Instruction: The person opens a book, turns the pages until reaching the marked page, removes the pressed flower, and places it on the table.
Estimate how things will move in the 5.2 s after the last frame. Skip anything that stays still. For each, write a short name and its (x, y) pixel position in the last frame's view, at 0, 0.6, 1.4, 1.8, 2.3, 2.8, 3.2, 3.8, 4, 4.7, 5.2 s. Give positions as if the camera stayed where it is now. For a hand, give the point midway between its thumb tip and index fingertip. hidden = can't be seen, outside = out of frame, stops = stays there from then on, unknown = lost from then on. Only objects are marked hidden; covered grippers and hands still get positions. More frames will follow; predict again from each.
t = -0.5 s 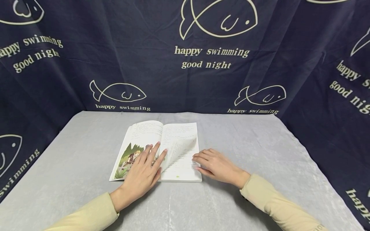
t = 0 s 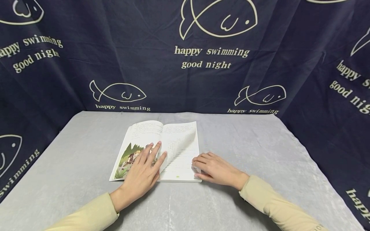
left hand: (165, 161) (167, 165) (166, 164) (164, 164) (164, 165) (166, 166) (167, 169) stops
right hand: (197, 173) (197, 174) (199, 175) (201, 173) (202, 171) (201, 172) (202, 171) (202, 170) (201, 169) (202, 169) (201, 166)

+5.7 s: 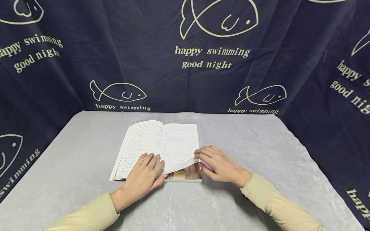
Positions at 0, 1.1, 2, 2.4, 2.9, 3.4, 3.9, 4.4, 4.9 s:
left hand: (167, 169) (167, 161) (165, 164) (166, 163) (165, 162) (165, 163) (164, 165) (164, 167) (164, 168)
right hand: (201, 162) (198, 163) (195, 171) (197, 176) (197, 177) (198, 174) (198, 171) (199, 170) (200, 168)

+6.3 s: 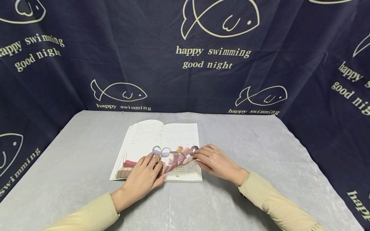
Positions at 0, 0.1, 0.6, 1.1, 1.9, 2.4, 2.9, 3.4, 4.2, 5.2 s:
left hand: (166, 170) (166, 169) (168, 163) (166, 160) (167, 161) (166, 161) (165, 160) stops
right hand: (197, 160) (198, 159) (199, 153) (199, 158) (196, 169) (196, 168) (195, 162) (191, 157) (186, 156) (187, 155)

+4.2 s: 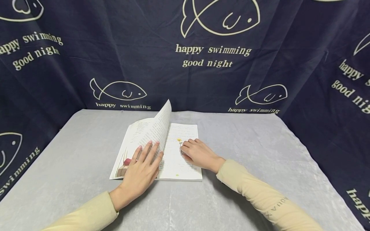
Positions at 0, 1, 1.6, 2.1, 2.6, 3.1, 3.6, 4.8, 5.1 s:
right hand: (186, 154) (187, 153) (189, 152) (191, 150) stops

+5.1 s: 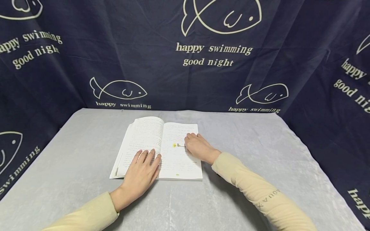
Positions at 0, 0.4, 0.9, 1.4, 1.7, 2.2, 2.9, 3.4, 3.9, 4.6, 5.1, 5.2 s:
yellow pressed flower: (178, 146) (178, 145) (178, 145) (183, 143) (188, 142) (197, 140) (206, 140) (205, 140) (204, 140) (206, 137) (214, 135) (215, 135)
right hand: (191, 146) (191, 146) (192, 145) (198, 143) (203, 143) (212, 142) (225, 141) (219, 142) (216, 143) (218, 140) (226, 139) (227, 139)

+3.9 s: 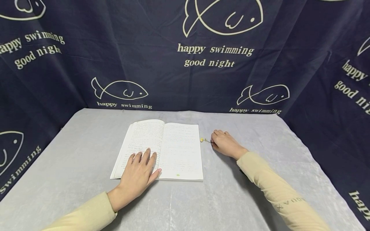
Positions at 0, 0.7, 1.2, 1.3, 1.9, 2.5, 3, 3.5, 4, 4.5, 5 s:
yellow pressed flower: (205, 141) (207, 138) (215, 135) (216, 135) (214, 139) (219, 140) (223, 140) stops
left hand: (160, 163) (160, 163) (160, 166) (159, 167) (155, 167) (151, 167) (147, 166) (144, 165) (143, 164) (142, 164) (138, 163)
right hand: (217, 144) (219, 141) (227, 139) (228, 139) (224, 139) (209, 136) (199, 141) (198, 144) unknown

